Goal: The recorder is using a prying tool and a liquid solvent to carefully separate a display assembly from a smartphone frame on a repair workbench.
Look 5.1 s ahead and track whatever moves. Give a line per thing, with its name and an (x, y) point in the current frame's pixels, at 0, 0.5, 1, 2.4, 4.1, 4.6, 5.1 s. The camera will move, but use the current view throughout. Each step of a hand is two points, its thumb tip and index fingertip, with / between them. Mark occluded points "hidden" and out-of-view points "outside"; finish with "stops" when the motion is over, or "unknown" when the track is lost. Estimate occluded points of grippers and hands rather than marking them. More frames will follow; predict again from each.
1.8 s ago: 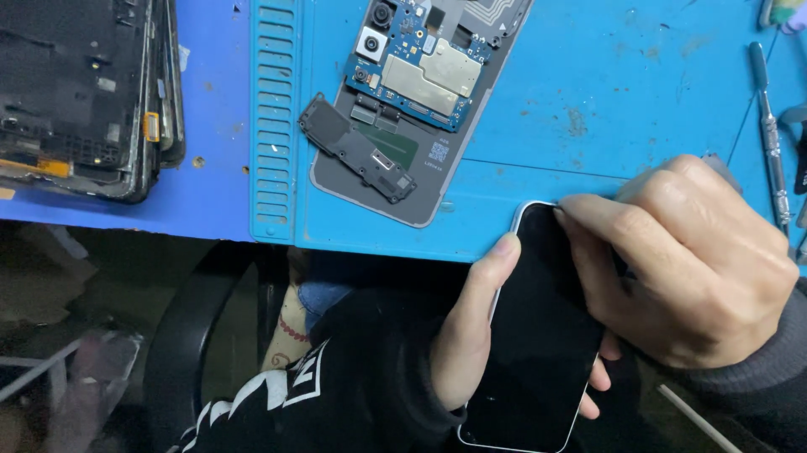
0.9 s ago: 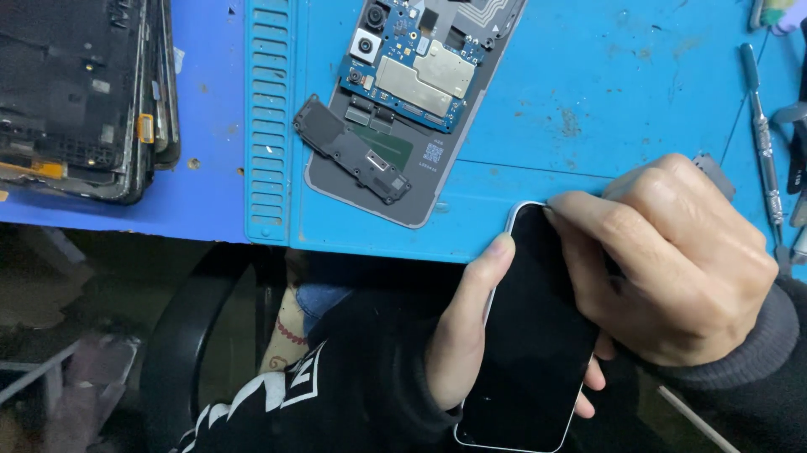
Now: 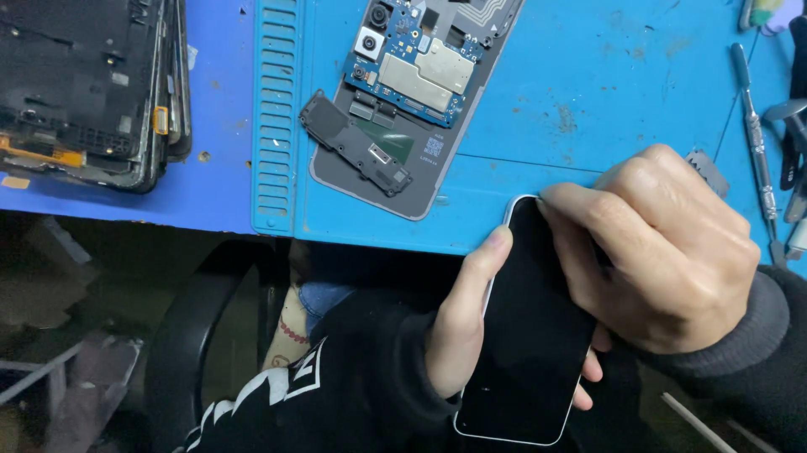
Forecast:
white-edged smartphone with black screen: (527, 322) (530, 320) (533, 324) (535, 330) (536, 300) (540, 293) (546, 284)
thin black prying strip: (545, 201) (596, 213) (580, 215) (624, 205) hidden hidden hidden
left hand: (485, 232)/(577, 301) (492, 229)/(581, 303) (494, 236)/(586, 293) (492, 244)/(589, 325) (492, 257)/(554, 248) unknown
right hand: (558, 205)/(554, 192) (575, 220)/(556, 179) (558, 221)/(551, 194) (632, 219)/(625, 187) (592, 264)/(598, 232) (614, 245)/(629, 216) (605, 269)/(631, 235)

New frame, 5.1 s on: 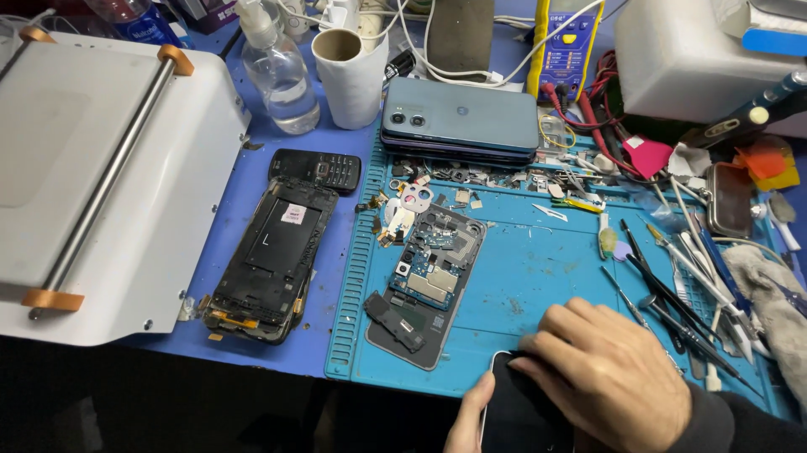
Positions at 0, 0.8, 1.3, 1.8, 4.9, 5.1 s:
white-edged smartphone with black screen: (525, 413) (544, 431) (546, 445) (535, 443) outside outside
clear plastic spray bottle: (280, 76) (297, 85) (286, 55) (748, 391) hidden hidden
left hand: (482, 371)/(528, 350) (501, 362)/(574, 394) (501, 366)/(588, 437) (480, 335)/(578, 402) (484, 390)/outside (488, 388)/(572, 452)
right hand: (527, 370)/(531, 347) (248, 53)/(266, 19) (447, 66)/(451, 49) (708, 412)/(683, 335) (681, 334)/(669, 305) (609, 383)/(594, 342)

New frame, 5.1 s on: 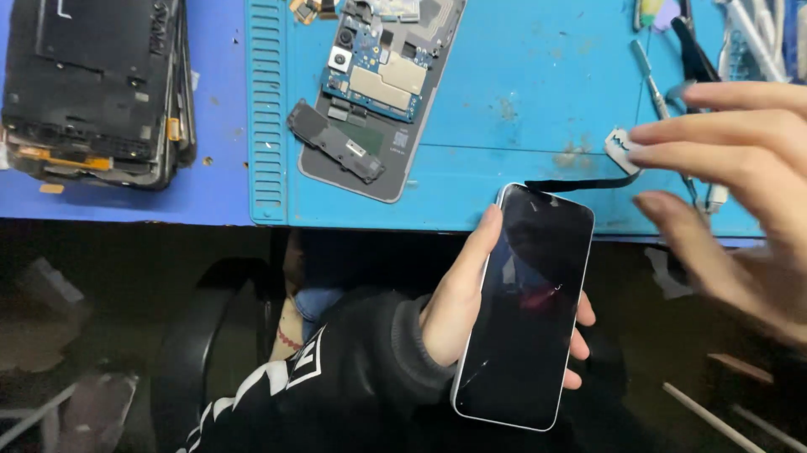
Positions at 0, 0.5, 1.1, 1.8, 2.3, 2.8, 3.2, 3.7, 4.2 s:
thin black prying strip: (581, 185) (551, 183) (532, 190) (530, 195) (529, 190) (526, 194) (548, 189) (573, 184) (597, 178)
left hand: (483, 209)/(575, 264) (474, 217)/(568, 294) (485, 216)/(577, 293) (487, 220)/(571, 294) (484, 220)/(567, 298) (486, 215)/(567, 301) (482, 213)/(562, 295) (479, 219)/(564, 298) (484, 225)/(566, 282)
right hand: (646, 189)/(642, 138) (552, 196)/(554, 175) (547, 206)/(532, 181) (562, 215)/(528, 182) (554, 207)/(532, 180) (559, 212)/(529, 180) (551, 210)/(521, 183) (550, 221)/(518, 186) (615, 183)/(610, 170)

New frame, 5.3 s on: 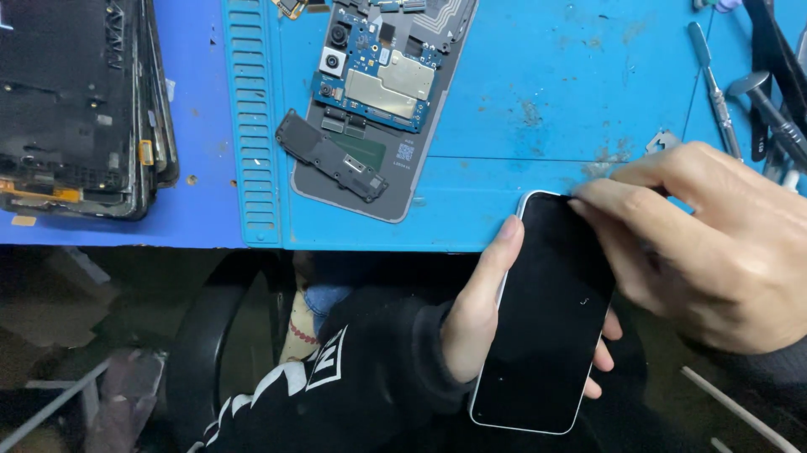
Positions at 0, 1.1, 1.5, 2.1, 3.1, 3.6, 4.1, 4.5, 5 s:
white-edged smartphone with black screen: (546, 313) (554, 321) (558, 325) (535, 313) stops
thin black prying strip: (575, 198) (601, 213) (611, 219) (571, 200) (560, 202) (554, 202) (549, 201) (544, 194) (558, 200)
right hand: (596, 222)/(580, 188) (568, 206)/(558, 169) (619, 237)/(611, 197) (585, 208)/(581, 185) (584, 216)/(563, 193) (576, 216)/(559, 190) (573, 209)/(552, 189) (564, 209)/(544, 185) (574, 216)/(552, 186)

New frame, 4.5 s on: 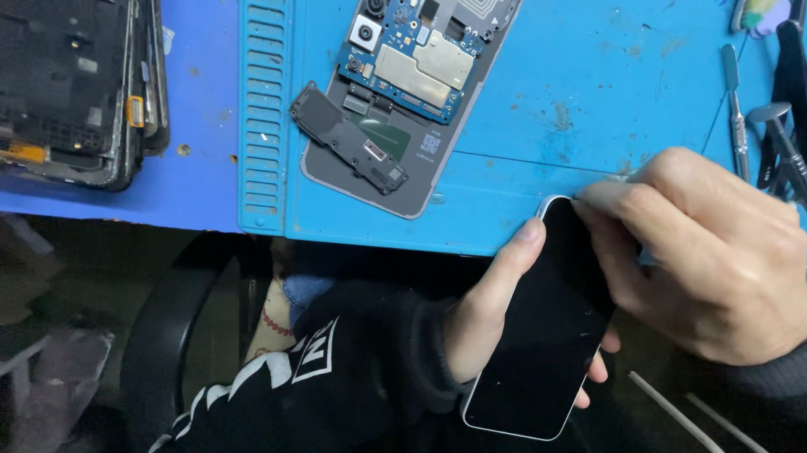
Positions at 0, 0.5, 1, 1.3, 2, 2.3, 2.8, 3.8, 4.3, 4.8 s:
thin black prying strip: (580, 200) (594, 208) (586, 211) (542, 209) (598, 209) (592, 209) (593, 216) (589, 216) (579, 212) (587, 217)
left hand: (523, 220)/(613, 295) (523, 222)/(610, 310) (528, 225)/(610, 309) (527, 220)/(608, 317) (526, 222)/(614, 294) (526, 222)/(612, 299) (530, 228)/(616, 296) (532, 232)/(611, 315) stops
right hand: (597, 218)/(586, 192) (605, 226)/(592, 193) (608, 224)/(594, 196) (584, 223)/(565, 192) (609, 224)/(607, 194) (609, 223)/(601, 199) (614, 241)/(602, 209) (614, 240)/(598, 206) (609, 234)/(590, 204) (610, 242)/(594, 210)

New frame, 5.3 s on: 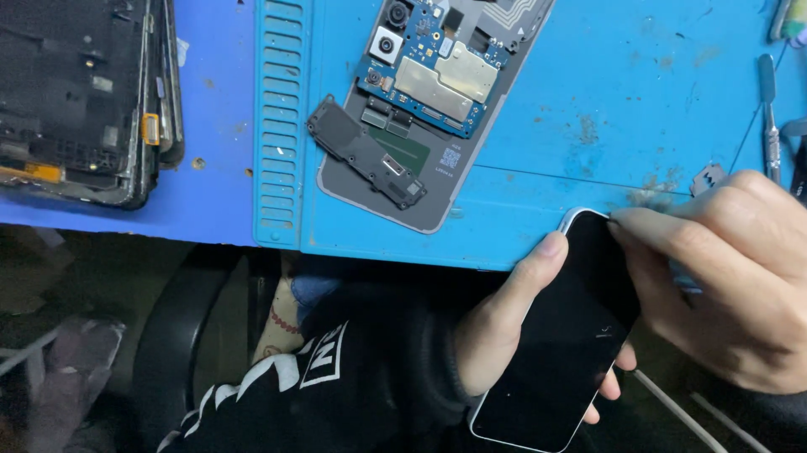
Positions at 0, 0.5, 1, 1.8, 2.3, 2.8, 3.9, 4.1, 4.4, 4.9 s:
white-edged smartphone with black screen: (565, 335) (562, 336) (569, 339) (566, 337) (564, 335) (567, 338) (565, 338) (562, 332) (564, 333) (580, 303)
thin black prying strip: (613, 219) (600, 215) (606, 217) (607, 219) (608, 216) (599, 217) (601, 218) (611, 217) (603, 210) outside
left hand: (547, 235)/(626, 316) (544, 233)/(626, 320) (548, 237)/(624, 329) (545, 236)/(616, 329) (544, 231)/(621, 314) (548, 234)/(626, 322) (549, 235)/(630, 316) (545, 231)/(622, 317) (546, 228)/(627, 315) (552, 206)/(642, 281)
right hand: (638, 251)/(619, 218) (627, 248)/(609, 212) (632, 242)/(613, 210) (634, 239)/(616, 209) (632, 247)/(615, 212) (623, 241)/(613, 211) (627, 239)/(615, 209) (641, 241)/(625, 213) (628, 233)/(615, 202) (744, 197)/(783, 166)

